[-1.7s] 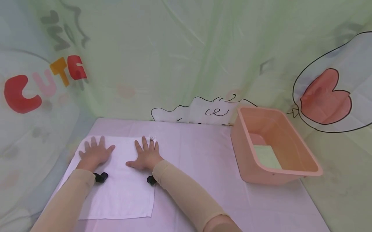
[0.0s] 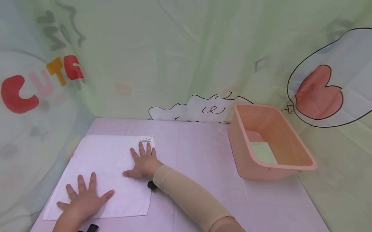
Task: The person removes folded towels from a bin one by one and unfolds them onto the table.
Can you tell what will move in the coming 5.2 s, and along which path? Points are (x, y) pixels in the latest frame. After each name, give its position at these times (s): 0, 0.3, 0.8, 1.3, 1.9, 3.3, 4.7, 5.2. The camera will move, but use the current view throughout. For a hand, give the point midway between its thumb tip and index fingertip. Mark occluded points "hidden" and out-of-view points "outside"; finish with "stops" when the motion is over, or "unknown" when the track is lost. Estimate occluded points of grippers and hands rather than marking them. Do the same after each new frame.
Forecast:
left hand: (114, 182) (139, 184) (151, 190) (149, 193) (136, 185) (148, 132) (204, 117) (213, 118)
right hand: (136, 160) (140, 153) (150, 144) (154, 143) (160, 140) (205, 141) (284, 168) (297, 169)

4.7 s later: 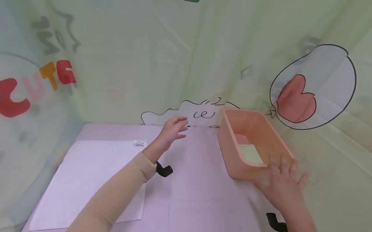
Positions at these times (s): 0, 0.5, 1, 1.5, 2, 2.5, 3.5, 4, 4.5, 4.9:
pink plastic bin: (255, 146) (255, 146) (253, 146) (252, 147) (248, 152) (239, 157) (231, 164) (224, 167) stops
left hand: (196, 120) (204, 121) (204, 122) (215, 124) (225, 130) (232, 138) (252, 143) (256, 148) (245, 156) (237, 163)
right hand: (269, 166) (280, 167) (280, 169) (276, 171) (276, 180) (268, 185) (260, 193) (256, 198) stops

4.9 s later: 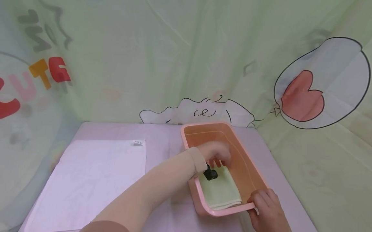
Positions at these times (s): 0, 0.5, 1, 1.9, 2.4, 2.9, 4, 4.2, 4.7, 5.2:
light green towel: (220, 187) (220, 187) (220, 187) (220, 185) (220, 185) (221, 184) (227, 179) (229, 176) (234, 169) (235, 162)
left hand: (239, 165) (229, 167) (222, 166) (219, 165) (219, 163) (227, 165) (240, 167) (242, 165) (245, 159) (244, 150)

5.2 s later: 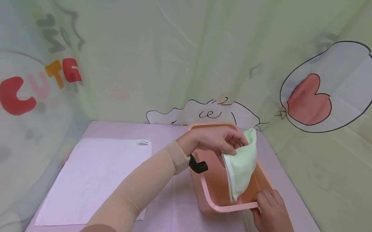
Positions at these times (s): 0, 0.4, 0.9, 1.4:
pink plastic bin: (229, 169) (232, 166) (236, 164) (242, 162)
light green towel: (240, 163) (238, 160) (231, 157) (215, 160)
left hand: (250, 151) (248, 148) (238, 139) (221, 143)
right hand: (259, 201) (261, 198) (265, 197) (268, 193)

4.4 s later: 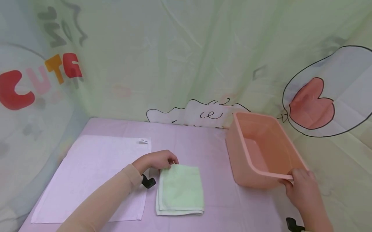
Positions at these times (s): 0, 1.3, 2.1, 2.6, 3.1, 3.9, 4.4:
pink plastic bin: (264, 151) (267, 145) stops
light green towel: (181, 189) (177, 186) (175, 183) stops
left hand: (182, 167) (178, 164) (175, 160) (173, 155) (166, 164) (162, 187) (163, 193)
right hand: (290, 175) (296, 171) (289, 164) (257, 165) (204, 150) (168, 158) (170, 160)

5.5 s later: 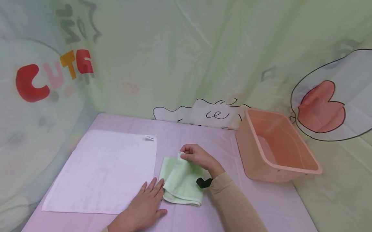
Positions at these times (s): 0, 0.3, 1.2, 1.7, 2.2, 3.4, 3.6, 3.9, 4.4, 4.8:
light green towel: (183, 180) (183, 181) (188, 181) (195, 182) (197, 184) (198, 185) (198, 185) (198, 185) (199, 183) (201, 183)
right hand: (190, 156) (197, 157) (219, 159) (228, 160) (232, 166) (228, 165) (228, 169) (229, 171) (230, 173) (231, 175)

